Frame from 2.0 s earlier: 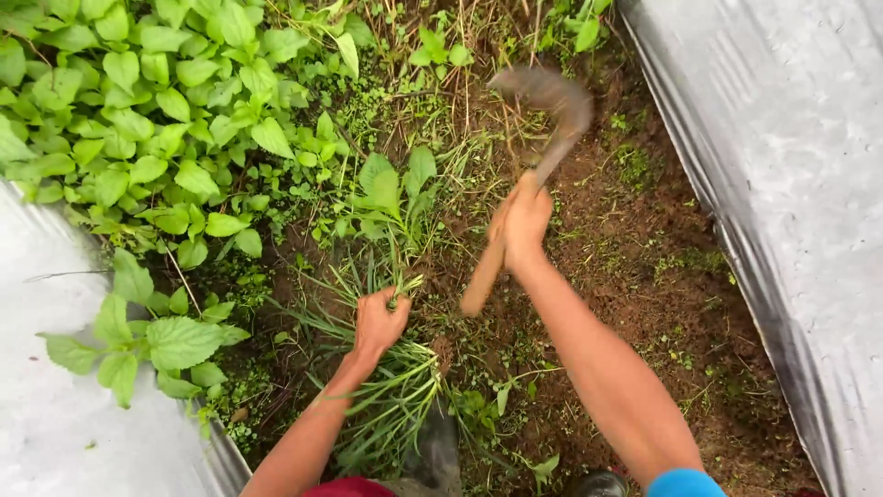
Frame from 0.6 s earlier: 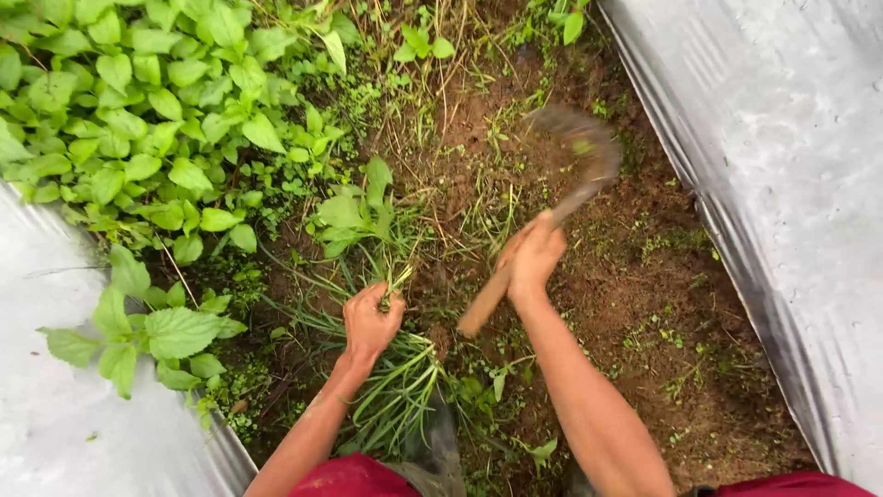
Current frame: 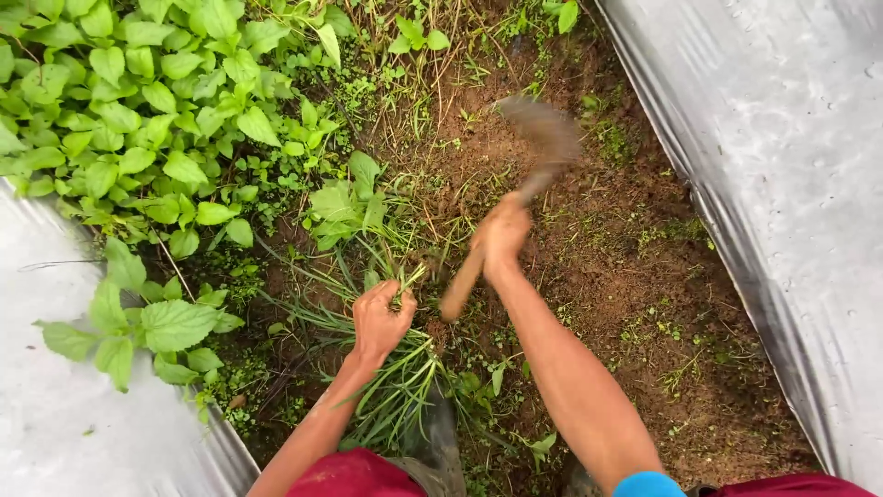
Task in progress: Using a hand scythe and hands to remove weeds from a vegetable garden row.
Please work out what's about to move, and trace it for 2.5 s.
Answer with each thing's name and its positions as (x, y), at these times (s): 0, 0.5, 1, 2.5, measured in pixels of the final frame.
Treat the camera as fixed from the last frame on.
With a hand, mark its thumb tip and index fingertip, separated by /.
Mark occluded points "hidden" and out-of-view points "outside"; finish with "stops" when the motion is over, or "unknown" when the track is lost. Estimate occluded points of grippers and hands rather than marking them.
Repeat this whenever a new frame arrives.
curved sickle with wooden handle: (530, 189) (468, 218) (452, 260) (535, 270)
bunch of grass and broadleaf weeds: (373, 248) (375, 255) (363, 256) (344, 275)
left hand: (403, 294)/(400, 313) (405, 295)/(401, 311) (401, 291)/(401, 308) (393, 305)/(383, 296)
right hand: (509, 207)/(492, 222) (477, 206)/(465, 228) (452, 258)/(450, 286) (526, 277)/(511, 292)

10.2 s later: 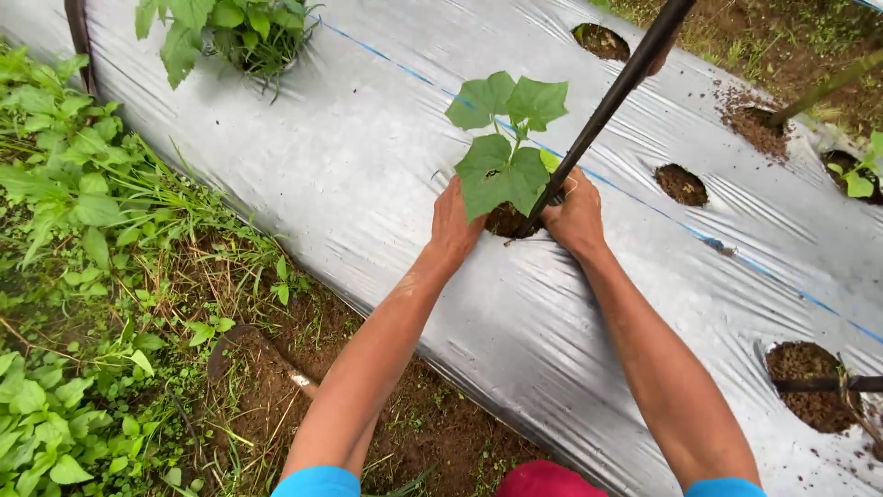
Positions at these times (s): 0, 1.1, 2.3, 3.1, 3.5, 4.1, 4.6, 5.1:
pinch of tiny weed seedlings: hidden hidden hidden hidden (459, 225) (197, 399) (175, 489) outside
left hand: (486, 198)/(471, 164) (500, 202)/(495, 184) (481, 215)/(478, 208) (483, 209)/(477, 203) (470, 220)/(466, 218) (198, 400)/(201, 395) (178, 495)/(183, 491) outside
right hand: (527, 192)/(543, 189) (535, 182)/(538, 182) (517, 206)/(536, 202) (542, 191)/(553, 189) (560, 184)/(563, 180) (613, 208)/(616, 199) (251, 446)/(253, 439) outside

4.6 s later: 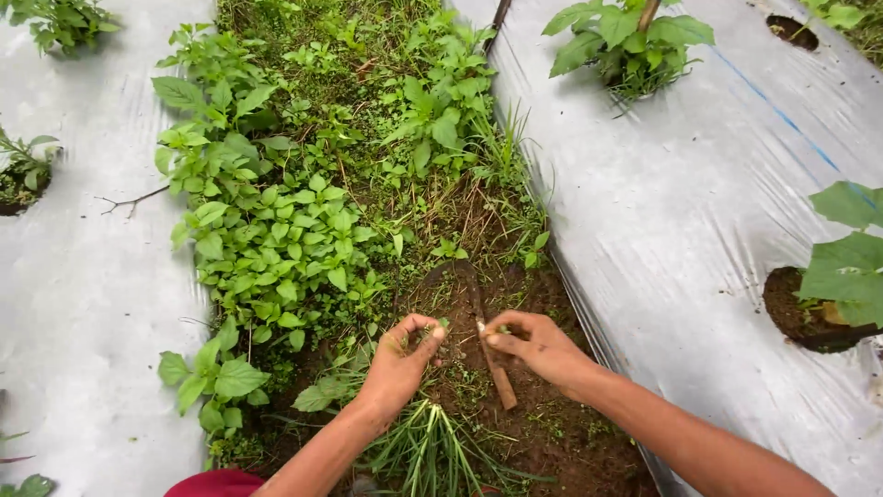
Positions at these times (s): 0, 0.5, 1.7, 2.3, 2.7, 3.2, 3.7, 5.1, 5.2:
curved sickle with wooden handle: (480, 323) (480, 323) (480, 323) (480, 323) (481, 326) (483, 324) (460, 321) (416, 339) (448, 339)
pinch of tiny weed seedlings: (439, 327) (393, 333) (416, 340) hidden hidden hidden hidden hidden hidden
left hand: (439, 333)/(441, 332) (396, 328)/(394, 329) (414, 343)/(413, 337) (387, 353)/(393, 354) (408, 387)/(419, 367) (398, 402)/(414, 364) (358, 360)/(362, 337) (352, 349)/(355, 333) (349, 353)/(351, 337)
right hand: (489, 339)/(484, 336) (403, 330)/(400, 323) (425, 342)/(424, 344) (447, 370)/(446, 379) (483, 372)/(483, 356) (480, 365)/(492, 344) (440, 339)/(442, 342) (407, 336)/(400, 352) (431, 334)/(423, 344)

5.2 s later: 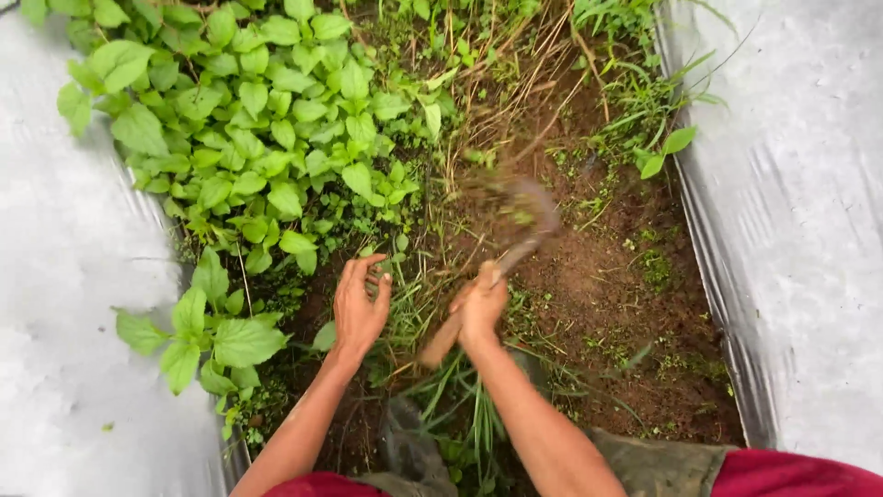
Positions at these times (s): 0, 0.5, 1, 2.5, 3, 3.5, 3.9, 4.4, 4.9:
curved sickle with wooden handle: (505, 262) (449, 269) (440, 292) (560, 204) (510, 139) (533, 160) (485, 270) (460, 292) (455, 272)
left hand: (380, 281)/(380, 259) (381, 284)/(382, 264) (381, 284)/(382, 263) (381, 279)/(386, 258) (458, 193)/(439, 147) (428, 209)/(407, 186) (410, 349)/(417, 338) (418, 366)/(418, 344) (416, 388)/(412, 369)
right hand: (490, 261)/(477, 271) (446, 270)/(435, 285) (444, 287)/(432, 300) (550, 211)/(549, 227) (501, 150)/(506, 164) (523, 179)/(521, 201) (495, 292)/(499, 311) (466, 279)/(472, 301) (464, 262)/(461, 279)

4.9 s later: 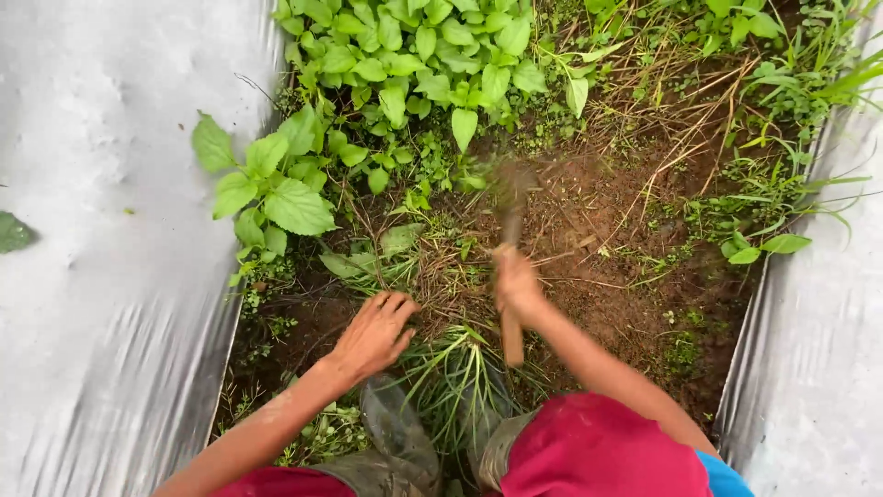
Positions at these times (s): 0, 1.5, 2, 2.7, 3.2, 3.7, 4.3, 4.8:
curved sickle with wooden handle: (509, 246) (533, 158) (544, 146) (465, 176) (512, 122) (499, 203) (492, 246) (475, 288)
clump of loose leafy weed cuttings: hidden hidden hidden (377, 229) (377, 229) (377, 229) (418, 255) (400, 310)
left hand: (410, 331)/(415, 313) (385, 343)/(378, 333) (386, 346)/(377, 338) (388, 347)/(380, 341) (401, 324)/(393, 292) (432, 229)/(402, 176) (390, 290)/(383, 261) (384, 389)/(374, 355)
right hand: (514, 244)/(502, 258) (511, 164)/(499, 183) (531, 141)/(514, 160) (482, 162)/(475, 179) (495, 134)/(488, 158) (493, 205)/(486, 228) (496, 254)/(489, 264) (474, 278)/(471, 280)

